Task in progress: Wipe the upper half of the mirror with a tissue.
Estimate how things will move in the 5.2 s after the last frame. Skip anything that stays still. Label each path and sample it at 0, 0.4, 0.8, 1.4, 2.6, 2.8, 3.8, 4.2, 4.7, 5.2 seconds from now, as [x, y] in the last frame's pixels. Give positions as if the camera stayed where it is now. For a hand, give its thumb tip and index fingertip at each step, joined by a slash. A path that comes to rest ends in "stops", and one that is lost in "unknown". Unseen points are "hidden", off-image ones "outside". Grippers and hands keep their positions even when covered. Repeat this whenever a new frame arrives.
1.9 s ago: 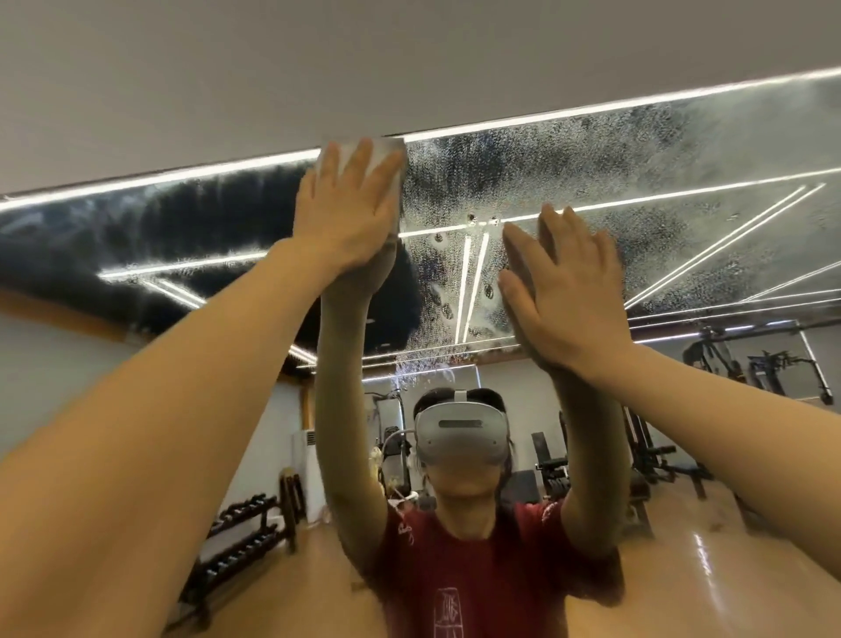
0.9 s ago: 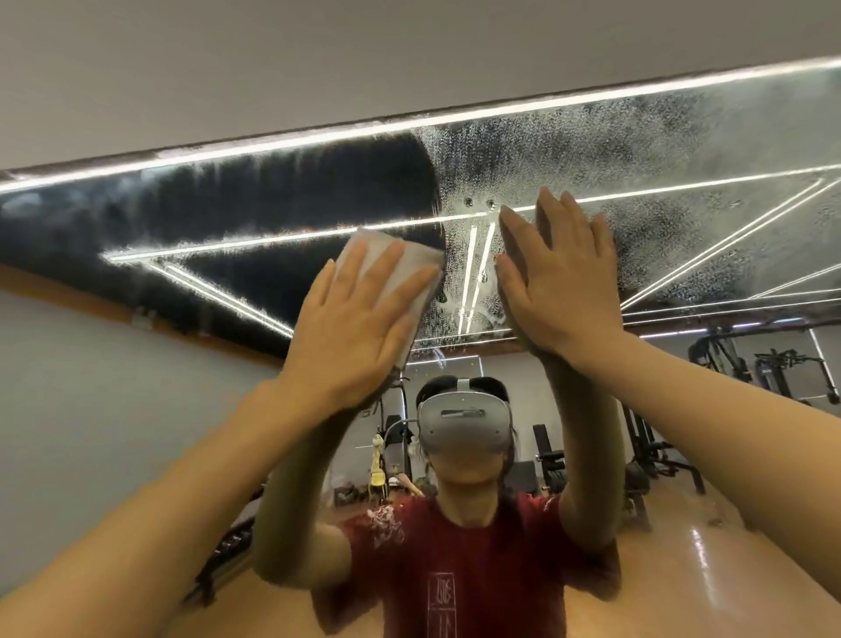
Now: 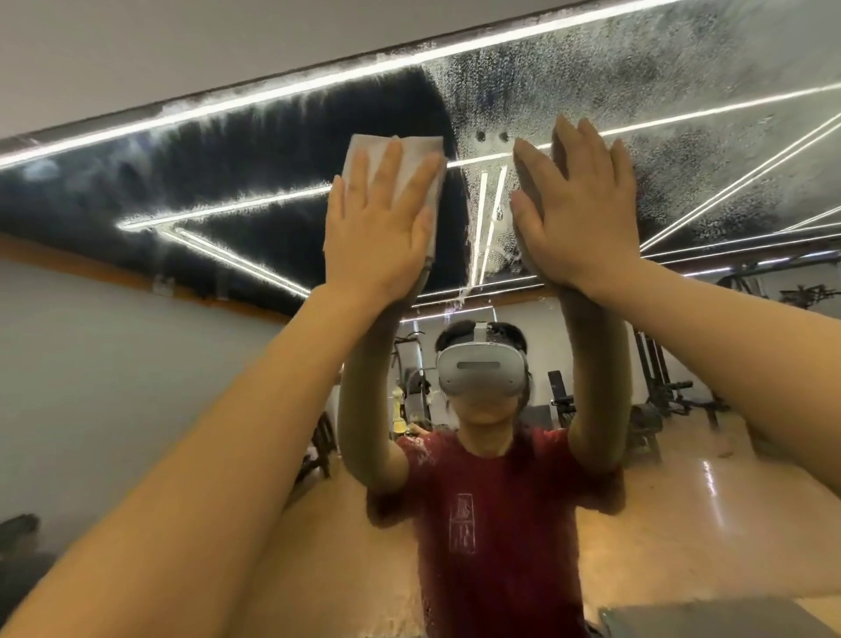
folded white tissue: [394, 191] [399, 387] [404, 293] [361, 326] [405, 275] [447, 352] [393, 105] [442, 85] [486, 63] [486, 84]
left hand: [427, 208]/[427, 160] [432, 419]/[438, 359] [444, 314]/[437, 261] [404, 346]/[388, 292] [443, 296]/[436, 242] [477, 398]/[489, 337] [428, 106]/[418, 65] [475, 91]/[470, 44] [523, 68]/[519, 23] [519, 95]/[517, 50]
right hand: [521, 193]/[527, 140] [559, 270]/[568, 221] [571, 322]/[583, 262] [572, 321]/[583, 262] [574, 319]/[586, 259] [574, 319]/[585, 259] [599, 188]/[607, 128] stops

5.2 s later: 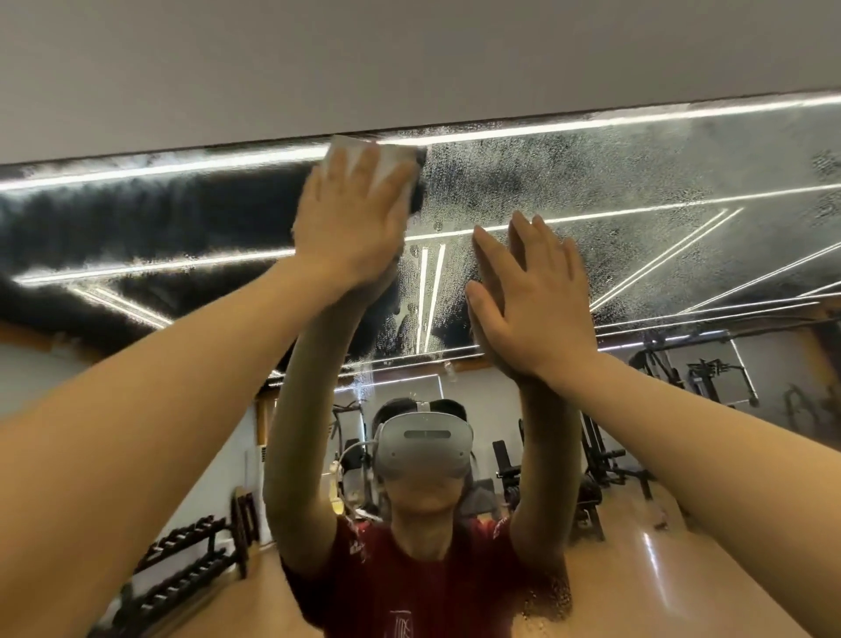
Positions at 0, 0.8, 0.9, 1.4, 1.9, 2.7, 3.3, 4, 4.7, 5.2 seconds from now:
folded white tissue: [369, 182] [382, 268] [385, 257] [391, 242] [398, 238] [307, 183] [428, 210] [451, 261] [397, 377] [438, 396]
left hand: [398, 194]/[400, 155] [415, 293]/[420, 246] [419, 277]/[421, 228] [426, 253]/[427, 205] [432, 242]/[419, 196] [335, 174]/[313, 130] [463, 220]/[454, 178] [487, 270]/[475, 223] [438, 395]/[417, 336] [480, 416]/[458, 355]
right hand: [474, 283]/[483, 227] [529, 272]/[537, 230] [540, 270]/[544, 232] [567, 266]/[556, 229] [623, 260]/[611, 218] [624, 259]/[613, 212] [623, 260]/[613, 213] [621, 259]/[612, 212] [598, 379]/[590, 324] [598, 379]/[593, 322]

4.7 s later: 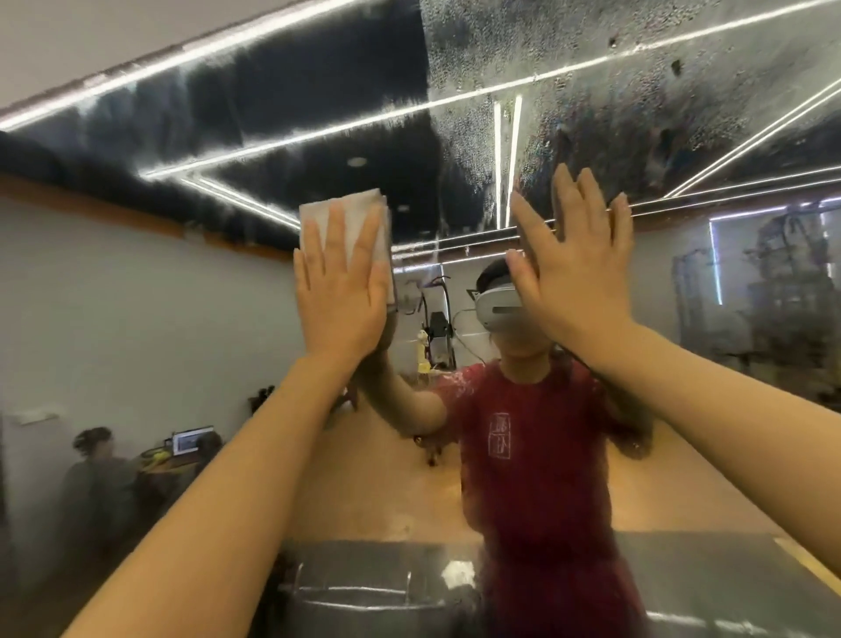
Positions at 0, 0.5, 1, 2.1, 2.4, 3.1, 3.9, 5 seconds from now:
folded white tissue: [344, 247] [375, 261] [393, 292] [358, 381] [260, 387] [369, 432] [410, 364] [420, 95]
left hand: [377, 261]/[363, 212] [408, 277]/[396, 227] [435, 312]/[420, 260] [390, 396]/[374, 346] [282, 378]/[247, 352] [399, 438]/[374, 395] [450, 382]/[437, 327] [455, 105]/[446, 48]
right hand: [515, 245]/[521, 192] [516, 245]/[521, 190] [517, 247]/[523, 192] [517, 245]/[521, 192] [516, 245]/[522, 190] [515, 245]/[521, 190] [516, 246]/[522, 192] [584, 95]/[603, 35]

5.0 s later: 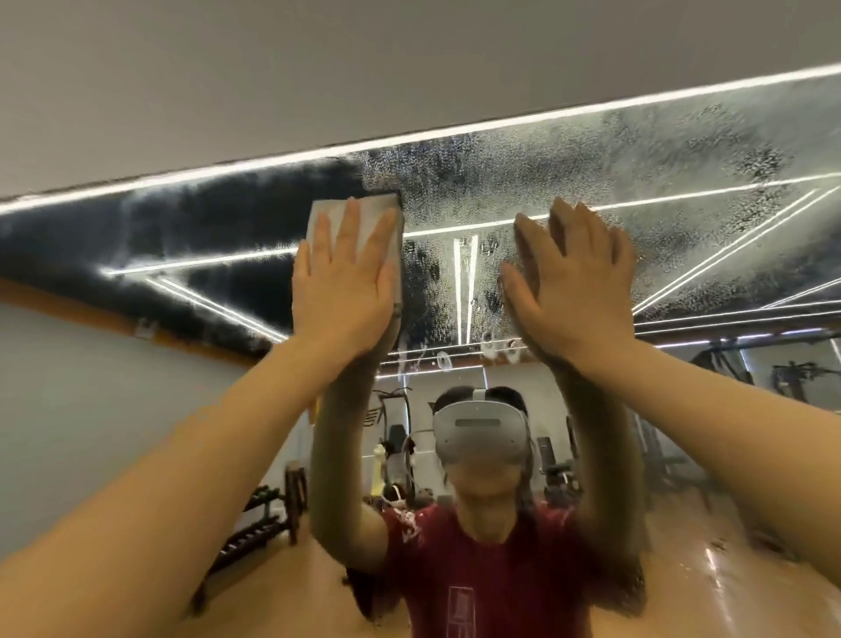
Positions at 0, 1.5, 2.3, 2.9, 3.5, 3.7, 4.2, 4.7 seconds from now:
folded white tissue: [355, 246] [418, 169] [449, 221] [456, 194] [457, 206] [477, 352] [499, 319] [460, 337]
left hand: [388, 257]/[383, 210] [452, 176]/[452, 137] [484, 235]/[485, 194] [494, 205]/[493, 165] [495, 216]/[491, 174] [512, 383]/[512, 327] [543, 344]/[538, 288] [500, 358]/[491, 300]
right hand: [508, 262]/[523, 215] [510, 264]/[525, 214] [648, 218]/[661, 177] stops

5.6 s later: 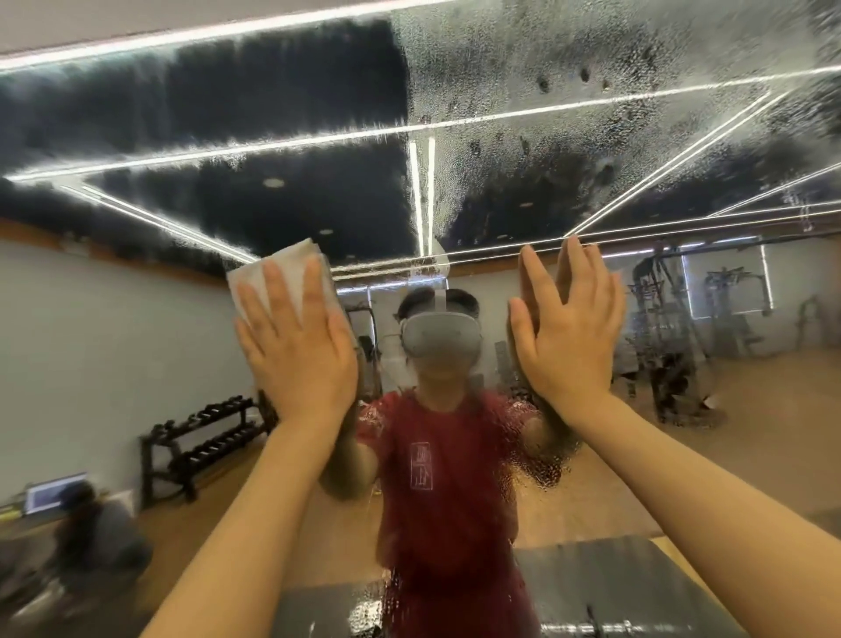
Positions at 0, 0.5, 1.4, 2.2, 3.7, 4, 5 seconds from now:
folded white tissue: [285, 301] [277, 346] [392, 438] [298, 354] [412, 272] [424, 256] [501, 156]
left hand: [329, 309]/[302, 260] [318, 360]/[290, 309] [426, 457]/[421, 400] [339, 368]/[317, 315] [448, 285]/[441, 232] [465, 261]/[436, 213] [536, 175]/[529, 122]
right hand: [520, 293]/[535, 247] [519, 293]/[536, 246] [521, 293]/[538, 243] [521, 294]/[538, 244] [601, 226]/[608, 175] [639, 186]/[643, 135] [633, 188]/[644, 129]

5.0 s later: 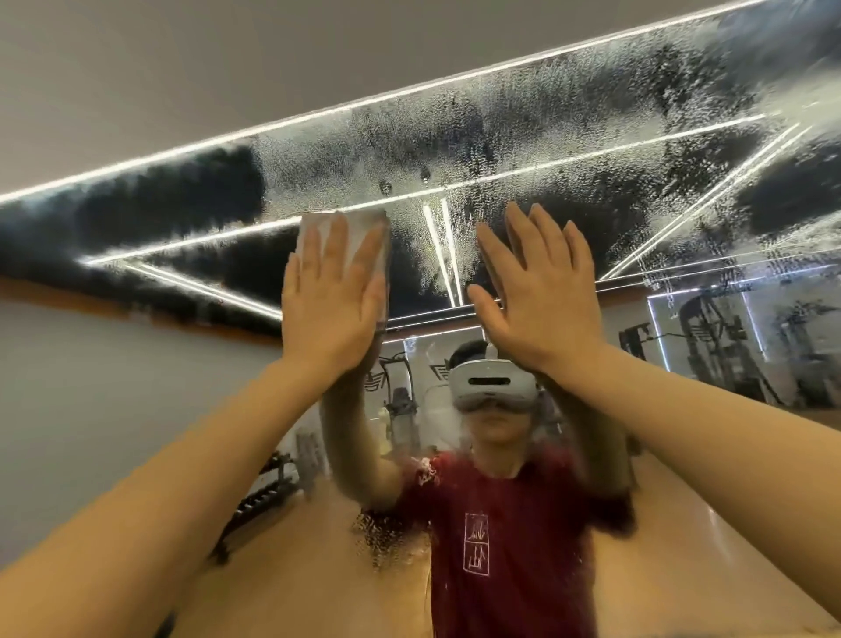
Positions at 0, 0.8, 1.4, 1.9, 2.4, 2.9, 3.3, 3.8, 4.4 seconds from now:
folded white tissue: [342, 260] [246, 232] [215, 223] [261, 195] [337, 145] [338, 151] [352, 227] [375, 227] [360, 253]
left hand: [377, 276]/[373, 224] [278, 225]/[256, 193] [246, 211]/[222, 185] [290, 187]/[277, 160] [365, 134]/[356, 99] [368, 150]/[361, 115] [384, 231]/[373, 187] [412, 236]/[402, 191] [393, 266]/[381, 219]

